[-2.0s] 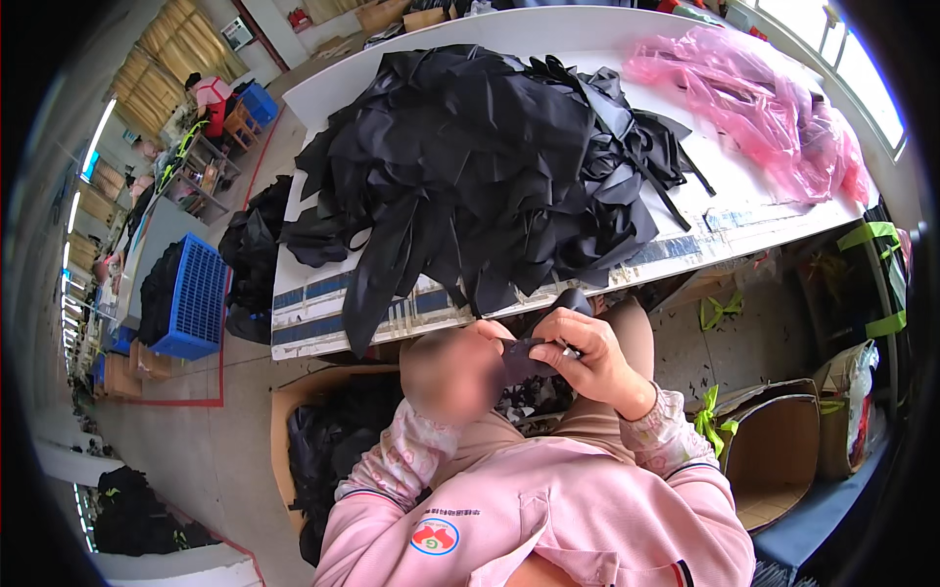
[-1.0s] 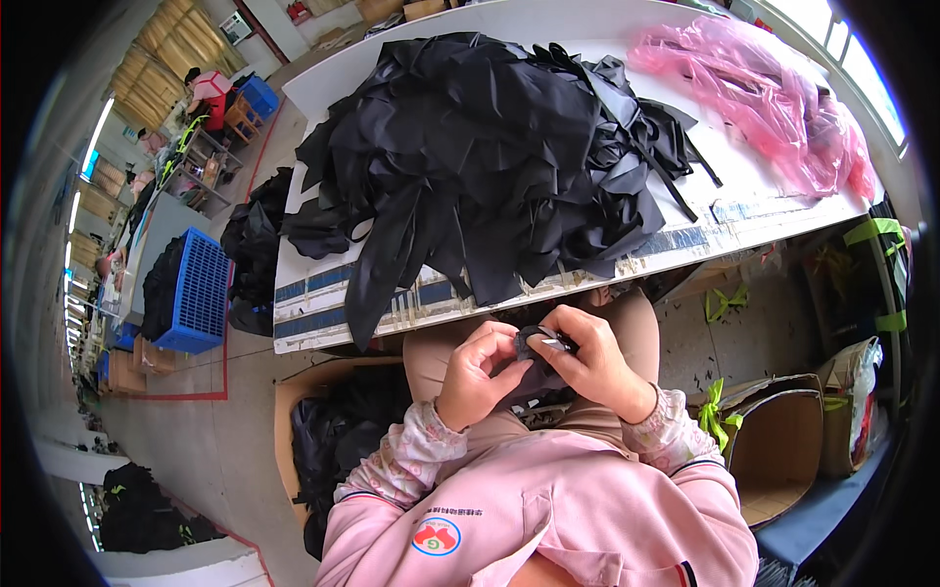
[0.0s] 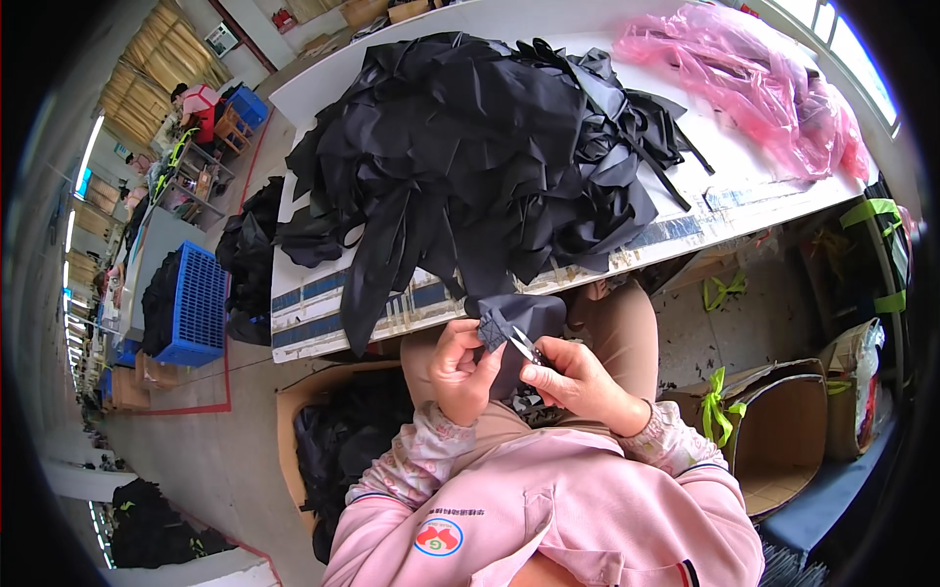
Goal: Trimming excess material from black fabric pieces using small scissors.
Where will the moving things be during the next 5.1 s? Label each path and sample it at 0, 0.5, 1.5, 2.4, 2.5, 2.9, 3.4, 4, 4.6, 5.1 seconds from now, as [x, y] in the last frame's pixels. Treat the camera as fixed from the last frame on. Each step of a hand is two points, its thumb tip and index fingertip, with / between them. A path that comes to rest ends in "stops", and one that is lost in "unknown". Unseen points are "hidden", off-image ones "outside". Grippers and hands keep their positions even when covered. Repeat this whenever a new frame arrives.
small metal thread snips: [521, 345] [519, 352] [541, 347] [547, 361] [551, 360] [558, 373] [543, 394] [542, 399] [560, 364] [554, 358]
black fabric piece: [514, 327] [509, 322] [521, 337] [522, 367] [522, 369] [533, 409] [532, 429] [533, 434] [540, 393] [527, 358]
left hand: [500, 348]/[495, 340] [508, 356]/[496, 346] [508, 360]/[507, 349] [521, 384]/[525, 374] [522, 385]/[527, 375] [507, 403]/[515, 397] [508, 415]/[512, 411] [511, 422]/[515, 418] [520, 380]/[527, 374] [520, 362]/[523, 353]
right hand: [522, 373]/[532, 380] [510, 376]/[536, 366] [533, 371]/[555, 367] [549, 384]/[572, 365] [552, 384]/[573, 366] [562, 404]/[581, 377] [552, 423]/[560, 391] [551, 425]/[559, 399] [559, 391]/[582, 370] [543, 381]/[570, 359]

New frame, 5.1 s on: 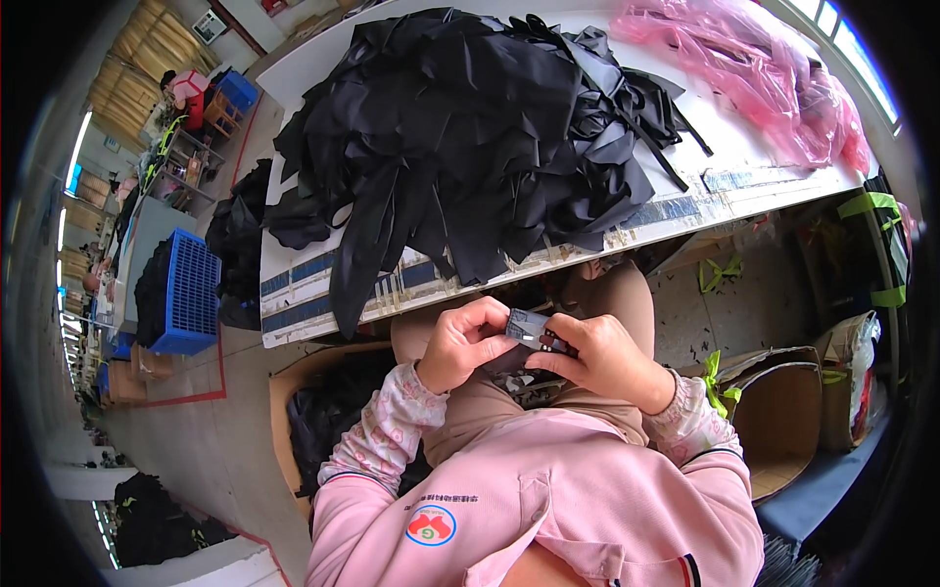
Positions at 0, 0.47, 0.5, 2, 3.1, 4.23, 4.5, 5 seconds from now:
small metal thread snips: [546, 340] [541, 341] [541, 340] [513, 298] [591, 263] [545, 309] [555, 314] [555, 309]
black fabric piece: [535, 87] [535, 87] [535, 87] [487, 188] [505, 299] [504, 327] [498, 334] [510, 345]
left hand: [512, 344]/[515, 335] [517, 349]/[517, 338] [517, 350]/[517, 338] [482, 330]/[452, 282] [476, 333]/[486, 302] [498, 317]/[492, 298] [486, 309]/[476, 296] [498, 325]/[503, 306]
right hand: [536, 364]/[563, 341] [531, 364]/[560, 343] [532, 363]/[561, 343] [492, 326]/[500, 313] [556, 282]/[562, 248] [517, 318]/[523, 285] [518, 321]/[527, 306] [522, 321]/[534, 314]

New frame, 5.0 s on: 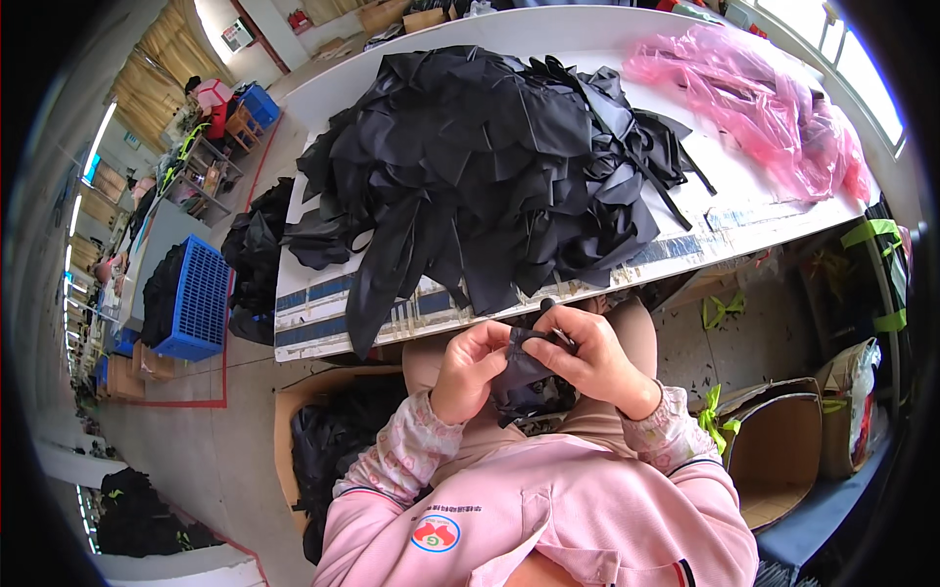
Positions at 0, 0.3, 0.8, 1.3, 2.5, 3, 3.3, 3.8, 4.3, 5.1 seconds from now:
small metal thread snips: [564, 338] [560, 329] [557, 317] [529, 356] [532, 355] [541, 354] [548, 360] [552, 370] [559, 382] [549, 409]
black fabric piece: [524, 367] [525, 362] [525, 366] [508, 332] [517, 338] [528, 340] [524, 362] [527, 381] [539, 404] [536, 434]
left hand: [511, 351]/[516, 335] [523, 370]/[527, 353] [517, 369]/[517, 355] [504, 352]/[502, 338] [515, 358]/[514, 348] [520, 365]/[521, 352] [518, 374]/[524, 363] [526, 390]/[533, 382] [517, 401]/[521, 394] [514, 430]/[508, 422]
right hand: [534, 348]/[545, 342] [534, 344]/[546, 336] [527, 339]/[536, 317] [519, 383]/[532, 379] [522, 378]/[537, 368] [531, 375]/[550, 380] [540, 384]/[571, 369] [550, 394]/[573, 378] [561, 408]/[580, 389] [554, 434]/[564, 409]

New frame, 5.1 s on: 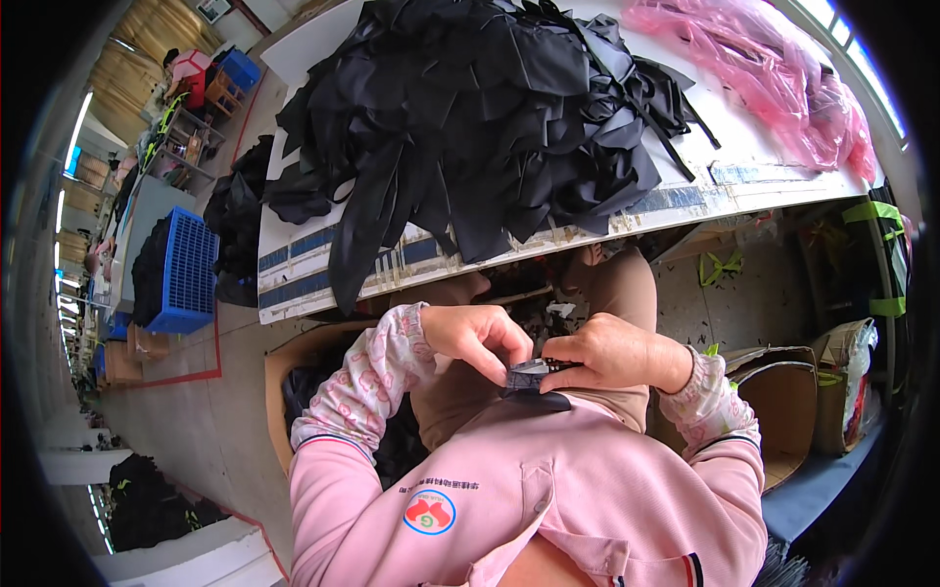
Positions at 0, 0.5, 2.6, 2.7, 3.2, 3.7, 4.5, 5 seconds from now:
small metal thread snips: [543, 365] [551, 350] [555, 190] [568, 124] [553, 202] [715, 332] [658, 307] [707, 213]
black fabric piece: [552, 65] [552, 65] [552, 65] [552, 65] [518, 114] [626, 390] [544, 374] [576, 287]
left hand: [506, 389]/[499, 379] [512, 371]/[514, 366] [399, 445]/[393, 441] [405, 446]/[398, 443] [409, 336]/[402, 323] [624, 375]/[652, 342] [555, 382]/[565, 351] [554, 305]/[531, 286]
right hand: [550, 393]/[560, 365] [556, 383]/[575, 358] [544, 197]/[559, 191] [561, 127]/[570, 137] [540, 209]/[550, 203] [690, 360]/[661, 337] [660, 346]/[616, 317] [665, 214]/[655, 193]

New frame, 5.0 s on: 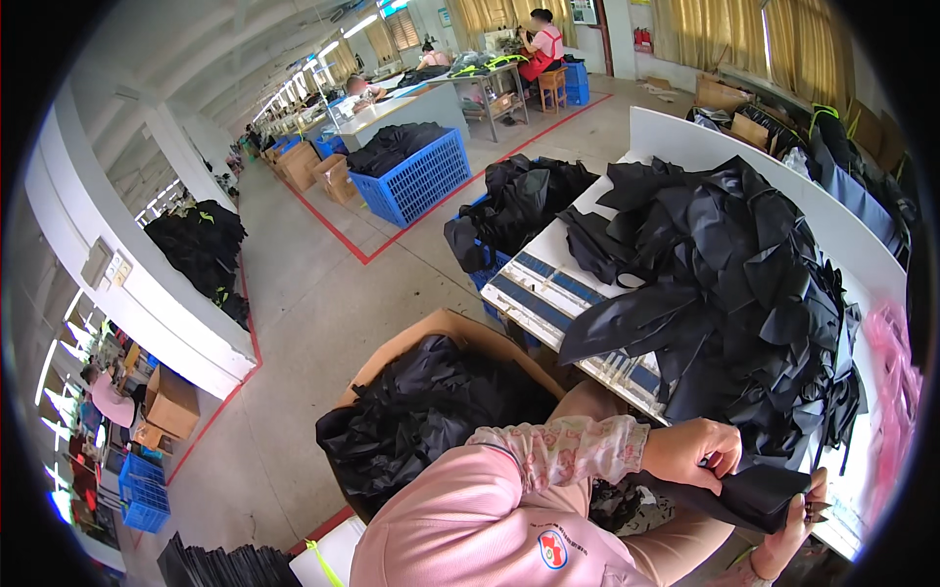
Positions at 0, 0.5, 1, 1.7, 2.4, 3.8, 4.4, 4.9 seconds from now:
small metal thread snips: [815, 511] [810, 476] [759, 478] [755, 492] [767, 503] [724, 501] [722, 492] [740, 479]
black fabric piece: [742, 497] [724, 494] [724, 454] [714, 485] [740, 469] [729, 498] stops
left hand: [713, 496]/[716, 475] [709, 497]/[707, 476] [684, 454]/[693, 441] [675, 464]/[680, 470] [688, 450]/[704, 432] [706, 464]/[704, 466] [687, 492]/[699, 479] [691, 489]/[701, 480]
right hand: [801, 495]/[804, 478] [800, 478]/[795, 459] [733, 480]/[740, 467] [733, 486]/[733, 484] [752, 491]/[756, 484] [708, 489]/[721, 484] [711, 485]/[718, 489] [713, 483]/[721, 470]

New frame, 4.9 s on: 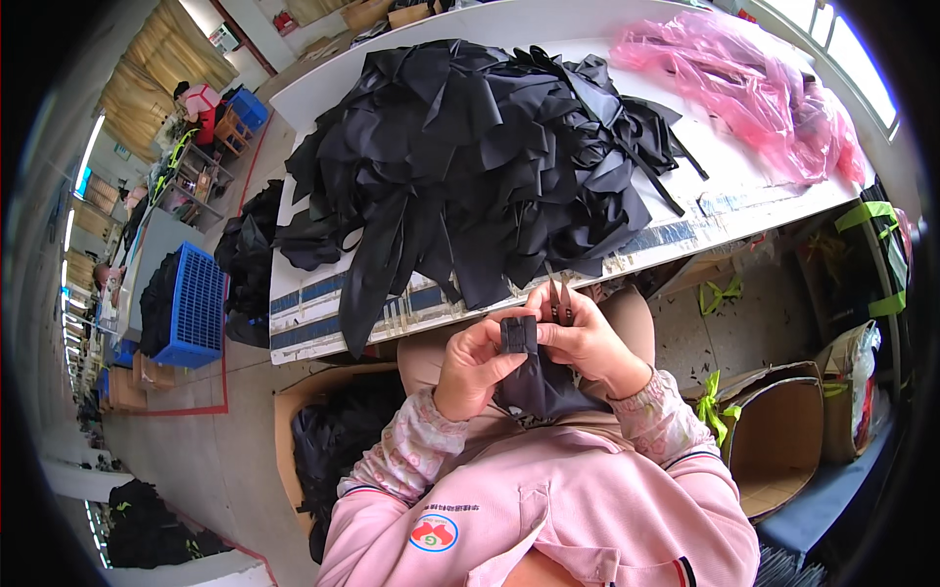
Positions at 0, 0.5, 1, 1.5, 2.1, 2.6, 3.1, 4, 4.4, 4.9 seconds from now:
small metal thread snips: [561, 305] [538, 336] [521, 345] [529, 341] [540, 339] [547, 351] [554, 355] [553, 378] [542, 391] [553, 370]
black fabric piece: [529, 367] [505, 314] [516, 313] [517, 316] [524, 336] [536, 381] [537, 388] [518, 408] stops
left hand: [523, 359]/[519, 346] [500, 339]/[495, 325] [509, 344]/[504, 330] [512, 347]/[507, 339] [515, 356]/[514, 345] [519, 370]/[525, 359] [521, 380]/[527, 372] [508, 396]/[520, 391] [509, 408]/[519, 408] [515, 398]/[524, 394]
right hand: [534, 336]/[533, 316] [530, 356]/[542, 354] [514, 363]/[537, 356] [519, 361]/[542, 356] [533, 360]/[557, 363] [541, 376]/[572, 358] [550, 380]/[575, 366] [556, 405]/[575, 380] [552, 414]/[565, 386] [555, 396]/[573, 374]

